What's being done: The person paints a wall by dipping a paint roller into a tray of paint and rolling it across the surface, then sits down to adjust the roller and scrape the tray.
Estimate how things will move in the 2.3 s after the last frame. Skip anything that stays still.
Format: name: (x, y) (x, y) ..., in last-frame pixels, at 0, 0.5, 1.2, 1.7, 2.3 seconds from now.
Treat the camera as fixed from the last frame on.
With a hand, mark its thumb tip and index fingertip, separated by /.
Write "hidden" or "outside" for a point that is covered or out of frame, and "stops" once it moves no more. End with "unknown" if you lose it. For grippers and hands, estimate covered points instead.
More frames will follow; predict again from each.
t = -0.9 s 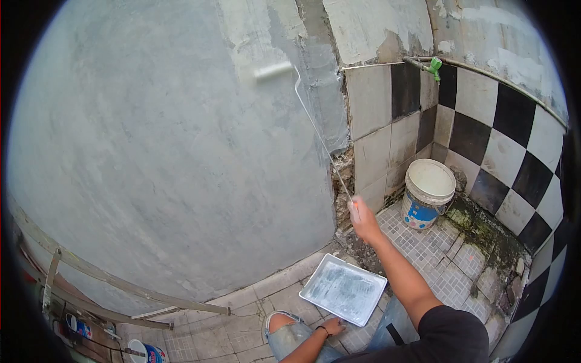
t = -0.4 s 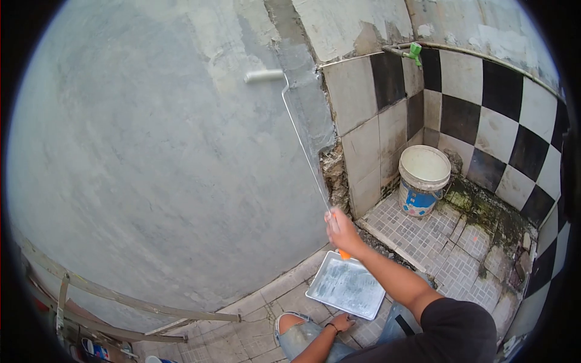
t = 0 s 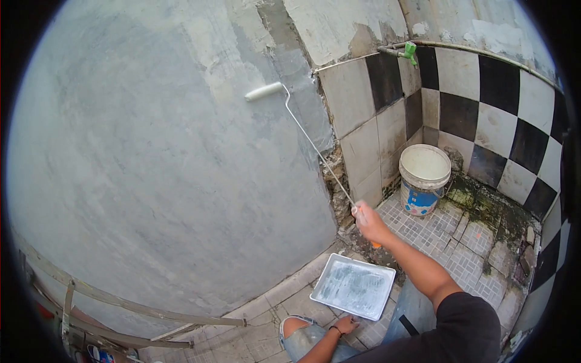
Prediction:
long-handled paint roller: (318, 152) (325, 144) (386, 264) (377, 278) (405, 291)
left hand: (359, 321)/(354, 318) (362, 323)/(356, 321) (366, 324)/(362, 320) (366, 326)/(361, 321) (311, 328)/(303, 319)
right hand: (352, 207)/(354, 208) (365, 195)/(367, 195) (435, 265)/(439, 260) (418, 267)/(422, 265) (441, 303)/(443, 301)

